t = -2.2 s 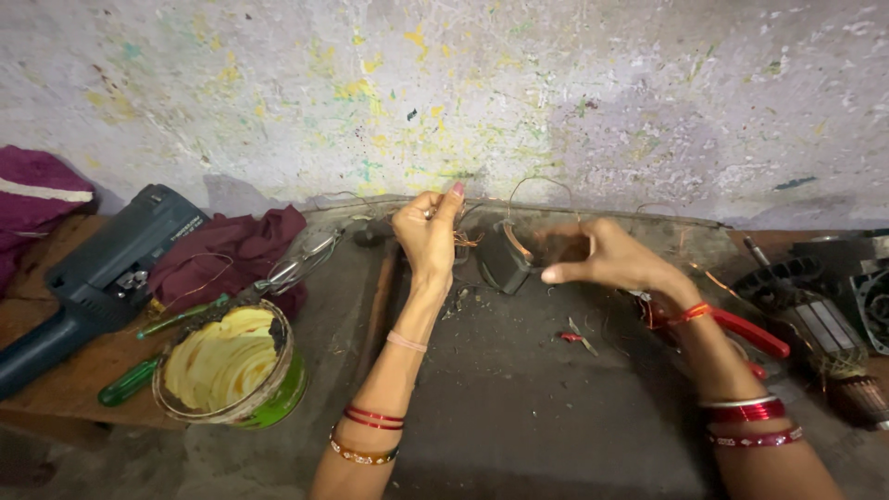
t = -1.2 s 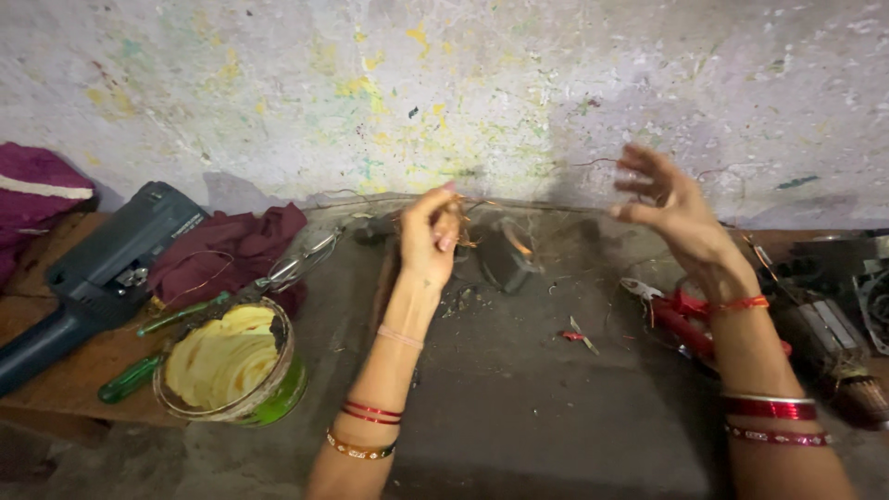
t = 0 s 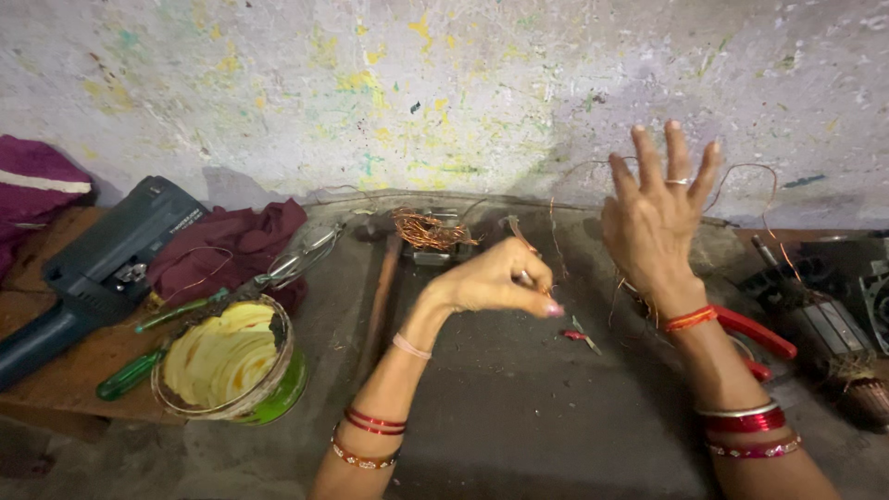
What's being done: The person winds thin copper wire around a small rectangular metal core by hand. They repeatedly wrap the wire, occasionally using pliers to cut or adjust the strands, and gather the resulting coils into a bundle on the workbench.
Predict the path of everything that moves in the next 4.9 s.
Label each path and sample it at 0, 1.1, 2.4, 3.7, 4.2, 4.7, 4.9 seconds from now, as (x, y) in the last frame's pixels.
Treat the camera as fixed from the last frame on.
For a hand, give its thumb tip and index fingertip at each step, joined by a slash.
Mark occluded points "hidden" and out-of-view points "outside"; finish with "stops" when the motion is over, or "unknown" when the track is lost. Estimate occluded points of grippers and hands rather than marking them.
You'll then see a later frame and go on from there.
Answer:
long thin copper wire: (722, 169) (722, 169) (722, 169) (722, 169) (722, 169) (685, 185) (681, 188)
small copper wire bundle: (525, 275) (525, 317) (495, 274) (478, 230) (477, 233) stops
small rectangular metal core: (508, 233) (508, 233) (508, 233) (508, 233) (508, 233) (516, 253) (517, 258)
left hand: (554, 312)/(532, 311) (533, 360)/(505, 340) (506, 303)/(484, 296) (497, 206)/(482, 228) (507, 214)/(473, 239) (493, 215)/(468, 233) (485, 198)/(469, 228)
right hand: (628, 191)/(615, 159) (571, 223)/(576, 219) (569, 287)/(559, 255) (563, 305)/(579, 203) (611, 217)/(604, 242) (654, 191)/(659, 216) (635, 236)/(636, 216)

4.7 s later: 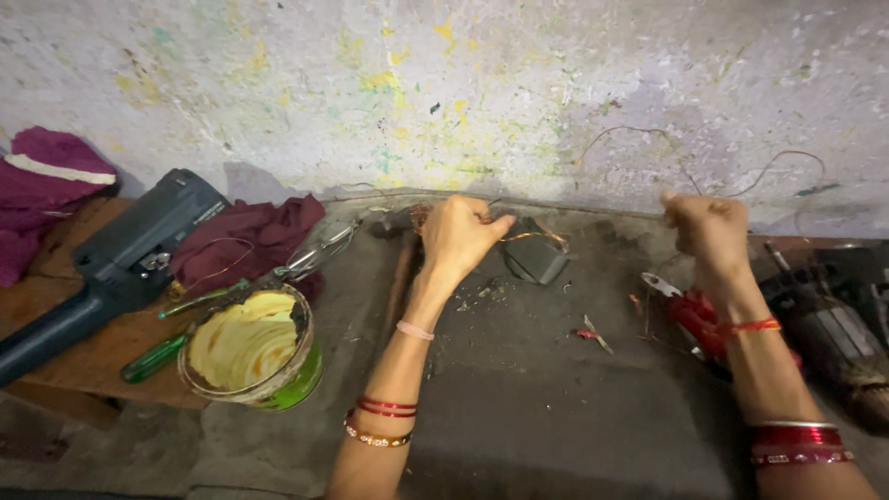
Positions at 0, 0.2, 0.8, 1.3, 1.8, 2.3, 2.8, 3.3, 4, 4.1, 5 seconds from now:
long thin copper wire: (702, 192) (697, 195) (679, 206) (679, 206) (679, 206) (679, 206) (679, 211) (639, 223) (596, 194) (591, 193) (607, 211)
small copper wire bundle: (492, 238) (491, 239) (512, 236) (520, 244) (513, 245) (509, 255) (504, 266) stops
small rectangular metal core: (535, 253) (536, 257) (554, 258) stops
left hand: (508, 217)/(483, 234) (501, 200)/(484, 229) (511, 207)/(508, 239) (521, 212)/(512, 249) (501, 196)/(502, 201) (546, 220)/(544, 212) (609, 254)/(596, 240) (609, 239)/(611, 241) (556, 206)/(582, 195) (550, 209)/(572, 197) (580, 217)/(587, 206)
right hand: (669, 197)/(673, 222) (649, 241)/(651, 222) (534, 259)/(530, 194) (526, 267)/(523, 211) (519, 264)/(526, 236) (622, 235)/(619, 215) (707, 350)/(716, 296) (701, 347)/(708, 292) (610, 243)/(587, 224) (599, 227)/(577, 214) (584, 232)/(576, 220)

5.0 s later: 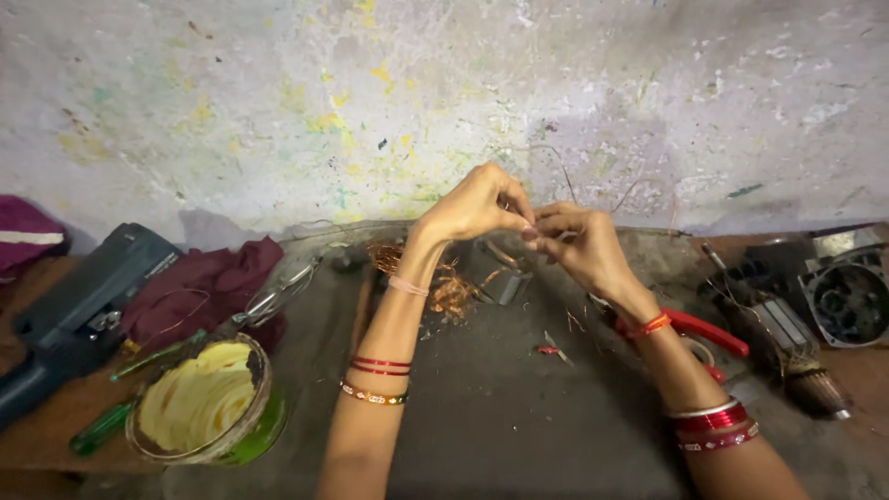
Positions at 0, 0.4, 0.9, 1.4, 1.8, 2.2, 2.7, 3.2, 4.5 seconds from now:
long thin copper wire: (545, 222) (563, 160) (550, 157) (486, 154) (477, 170) (522, 165) (530, 202) (519, 216) (476, 225)
left hand: (527, 229)/(533, 218) (511, 166)/(489, 180) (471, 144)/(444, 155) (300, 135)/(288, 155) (327, 136)/(307, 147) (448, 157)/(420, 157) (498, 200)/(507, 177) (478, 210)/(494, 236) (471, 195)/(476, 177)
right hand: (534, 243)/(526, 232) (539, 246)/(535, 223) (659, 152)/(651, 159) (631, 189)/(636, 185) (606, 188)/(606, 171) (547, 203)/(573, 149) (539, 213)/(542, 208) (545, 214)/(549, 208) (504, 256)/(514, 260)

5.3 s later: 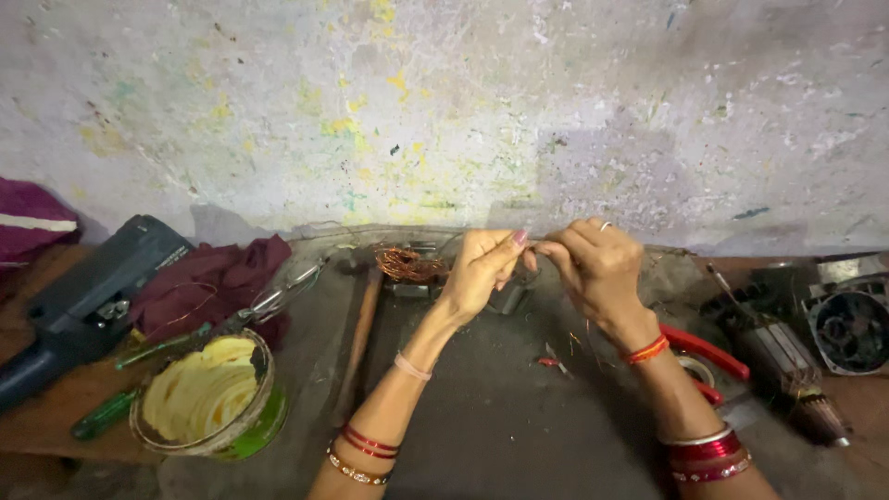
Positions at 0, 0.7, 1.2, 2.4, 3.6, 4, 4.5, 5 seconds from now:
long thin copper wire: (531, 242) (529, 239) (490, 225) (515, 232) (529, 233) (554, 272) (515, 237) (508, 222)
left hand: (519, 228)/(530, 264) (491, 224)/(519, 258) (429, 192)/(478, 174) (474, 207)/(526, 210) (554, 271)/(527, 223) (544, 250)/(550, 292) (450, 208)/(531, 212) (475, 236)/(515, 194)
right hand: (538, 244)/(553, 243) (583, 210)/(587, 223) (518, 261)/(527, 258) (535, 242)/(550, 221) (541, 287)/(539, 272) (576, 267)/(575, 261) (566, 254)/(570, 268) (552, 290)/(561, 304)

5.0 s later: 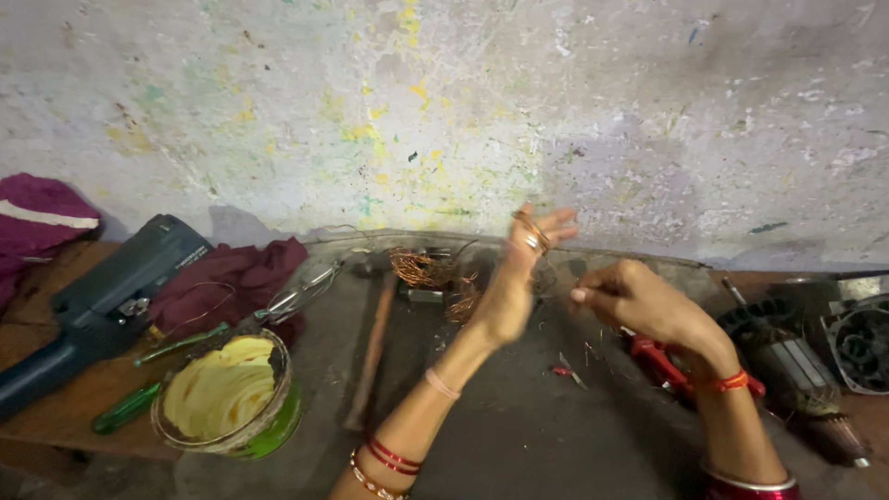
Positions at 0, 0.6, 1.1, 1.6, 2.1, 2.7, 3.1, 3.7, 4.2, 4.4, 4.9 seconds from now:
long thin copper wire: (533, 229) (587, 296) (591, 281) (578, 272) (545, 281) (538, 288) (507, 244) (501, 241) (537, 230) (548, 236) (585, 278)
motor armature: (797, 371) (797, 371) (788, 361) (780, 354) (774, 348) (791, 358) (779, 363) stops
left hand: (505, 242)/(542, 201) (595, 306)/(580, 299) (588, 284)/(566, 281) (559, 263)/(539, 261) (576, 291)/(527, 278) (530, 284)/(521, 290) (492, 223)/(487, 241) (488, 217)/(518, 252) (485, 216)/(549, 194) (562, 276)/(546, 199) (603, 302)/(579, 287)
right hand: (575, 299)/(583, 313) (592, 303)/(604, 301) (637, 332)/(645, 329) (687, 291)/(676, 294) (722, 348)/(782, 292) (758, 350)/(817, 287) (745, 318)/(785, 263) (532, 228)/(537, 227) (545, 284)/(568, 286) (559, 296)/(566, 289) (649, 320)/(639, 337)

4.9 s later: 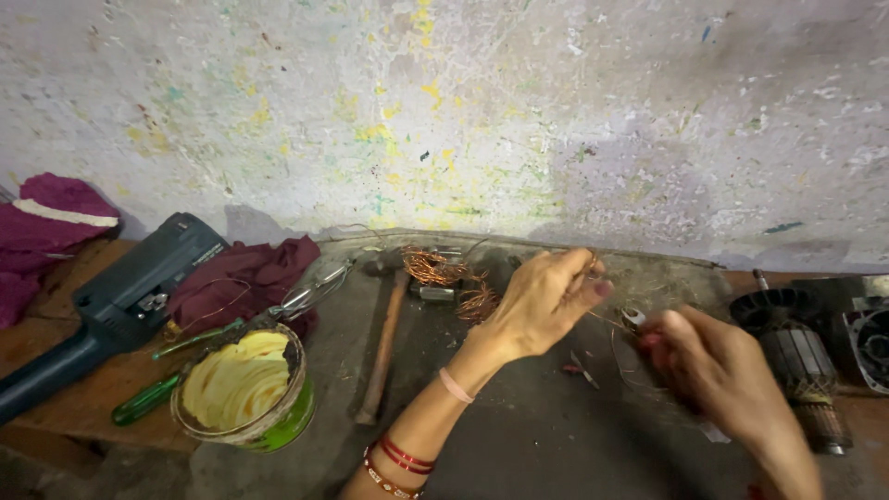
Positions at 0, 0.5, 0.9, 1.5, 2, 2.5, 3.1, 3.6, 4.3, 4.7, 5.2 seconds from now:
long thin copper wire: (594, 271) (568, 267) (532, 228) (585, 253) (566, 279) (524, 216) (585, 287) (478, 233) (518, 252) (493, 202) (460, 196)
left hand: (612, 294)/(588, 280) (590, 289)/(580, 292) (489, 201)/(545, 219) (613, 298)/(590, 251) (542, 237)/(572, 305) (428, 187)/(537, 181) (617, 303)/(572, 300) (488, 210)/(490, 215) (485, 203)/(530, 262) (452, 185)/(488, 179) (428, 190)/(445, 176)
right hand: (658, 313)/(648, 330) (735, 298)/(724, 300) (599, 246)/(599, 253) (605, 300)/(604, 277) (598, 276)/(606, 269) (604, 290)/(609, 291) (612, 298)/(599, 278) (605, 340)/(610, 328) (617, 206)/(618, 210) (591, 299)/(597, 239) (665, 268)/(664, 251)

